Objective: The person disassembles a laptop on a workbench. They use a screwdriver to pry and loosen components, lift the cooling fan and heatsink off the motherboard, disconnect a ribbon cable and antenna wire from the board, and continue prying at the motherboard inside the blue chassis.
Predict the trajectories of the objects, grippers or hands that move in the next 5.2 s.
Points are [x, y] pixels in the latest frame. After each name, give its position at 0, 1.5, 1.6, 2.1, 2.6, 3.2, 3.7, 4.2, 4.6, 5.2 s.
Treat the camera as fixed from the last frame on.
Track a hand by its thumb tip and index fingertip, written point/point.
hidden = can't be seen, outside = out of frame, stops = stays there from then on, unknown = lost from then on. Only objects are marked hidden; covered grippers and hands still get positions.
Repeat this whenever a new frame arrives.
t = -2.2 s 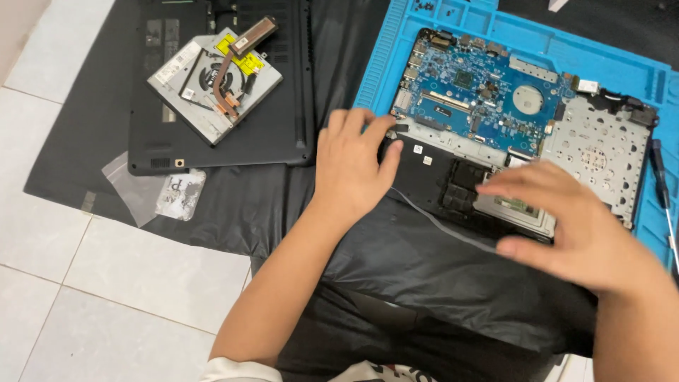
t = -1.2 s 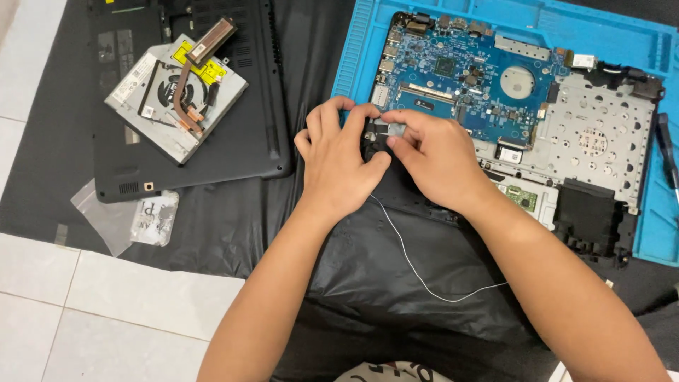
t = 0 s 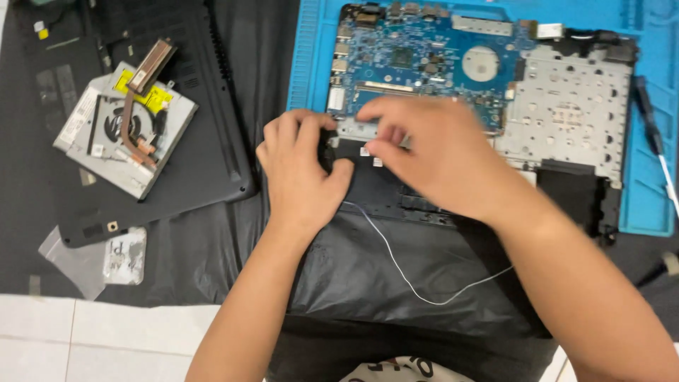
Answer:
small black speaker with white wire: [327, 151] [454, 307] [450, 339] [337, 333] [279, 249] [87, 71] [116, 101] stops
dark-handled screwdriver: [656, 143] [656, 143] [656, 143] [656, 143] [656, 143] [656, 143] [656, 143] [656, 143] [656, 143] [624, 100]
left hand: [340, 164]/[330, 128] [432, 341]/[459, 324] [429, 365]/[457, 349] [329, 360]/[321, 344] [301, 282]/[271, 236] [136, 104]/[88, 52] [395, 151]/[403, 102] [398, 87]/[375, 45] [355, 50]/[352, 54] [329, 44]/[337, 67]
right hand: [372, 147]/[365, 118] [451, 353]/[509, 337] [435, 369]/[499, 351] [349, 374]/[342, 358] [309, 222]/[287, 218] [470, 271]/[474, 250] outside [606, 102]/[644, 75] [593, 112]/[631, 121] [617, 109]/[634, 91]

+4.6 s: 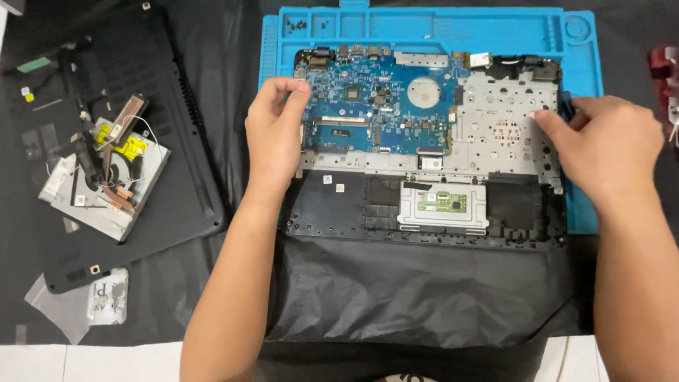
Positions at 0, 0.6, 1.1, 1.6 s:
dark-handled screwdriver: [567, 108] [573, 104] [569, 152] [570, 178]
left hand: [304, 86]/[304, 90] [281, 83]/[293, 103] [289, 89]/[291, 101] [295, 94]/[293, 101]
right hand: [543, 118]/[582, 123] [567, 113]/[580, 94] [569, 113]/[579, 107] [563, 130]/[581, 112]

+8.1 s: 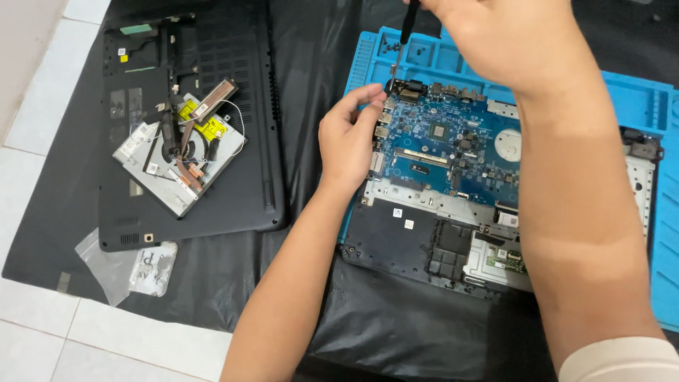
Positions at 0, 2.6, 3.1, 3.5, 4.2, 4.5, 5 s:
dark-handled screwdriver: hidden hidden hidden hidden [418, 24] [427, 43] [442, 73]
left hand: [377, 103]/[378, 86] [384, 100]/[383, 91] [384, 101]/[383, 90] [371, 99]/[371, 86] [388, 100]/[383, 91] [383, 94]/[378, 88] [382, 105]/[371, 98]

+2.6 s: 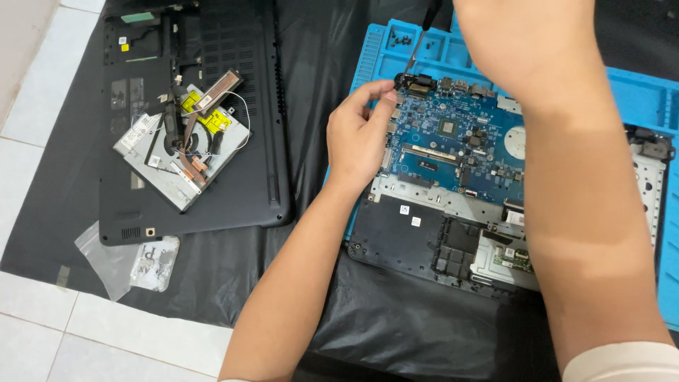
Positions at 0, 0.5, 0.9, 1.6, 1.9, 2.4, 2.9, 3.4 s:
dark-handled screwdriver: hidden hidden hidden [432, 15] [441, 36] [455, 67] [446, 68] [492, 50]
left hand: [393, 94]/[391, 85] [392, 95]/[391, 84] [379, 93]/[379, 79] [397, 94]/[392, 85] [392, 88]/[387, 82] [391, 100]/[380, 92] [381, 89]/[375, 73] [355, 78]/[351, 68]

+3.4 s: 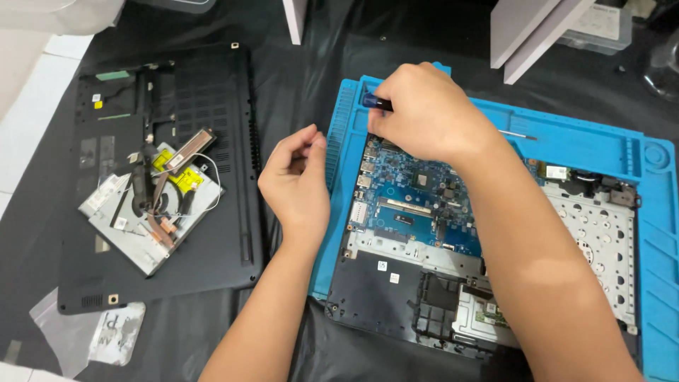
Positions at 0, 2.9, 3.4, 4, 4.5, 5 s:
dark-handled screwdriver: [446, 117] hidden hidden [644, 224] [641, 247] [617, 237]
right hand: [372, 118]/[388, 121] [488, 75]/[500, 71] unknown

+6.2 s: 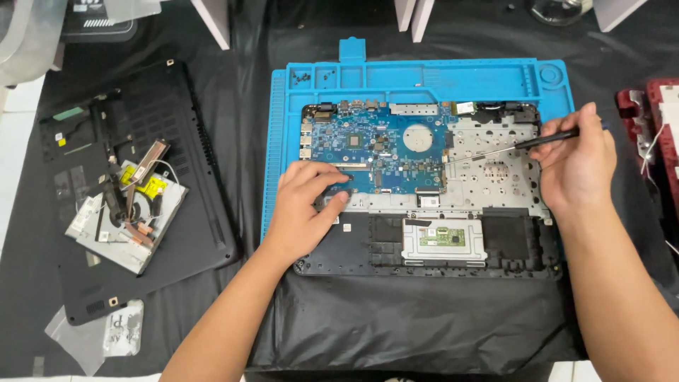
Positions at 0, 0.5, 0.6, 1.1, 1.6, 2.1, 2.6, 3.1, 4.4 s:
dark-handled screwdriver: [525, 145] [525, 155] [525, 156] [550, 169] [558, 206] [523, 246] [507, 244] [610, 170] [498, 100]
small wireless card with white label: [465, 107] [465, 107] [465, 107] [465, 107] [465, 107] [465, 107] [465, 107] [465, 107] [413, 110]
left hand: [345, 196]/[344, 180] [345, 201]/[346, 182] [345, 200]/[346, 181] [339, 196]/[319, 152] [335, 191]/[313, 166] [323, 192]/[312, 171] [311, 179]/[305, 166] [328, 185]/[321, 169] [343, 193]/[331, 157]
right hand: [595, 111]/[568, 134] [591, 107]/[569, 127] [590, 109]/[569, 129] [630, 125]/[598, 150] [584, 123]/[559, 150] [478, 180]/[455, 177] [462, 191]/[447, 183] [551, 159]/[531, 154] [431, 128]/[427, 104]

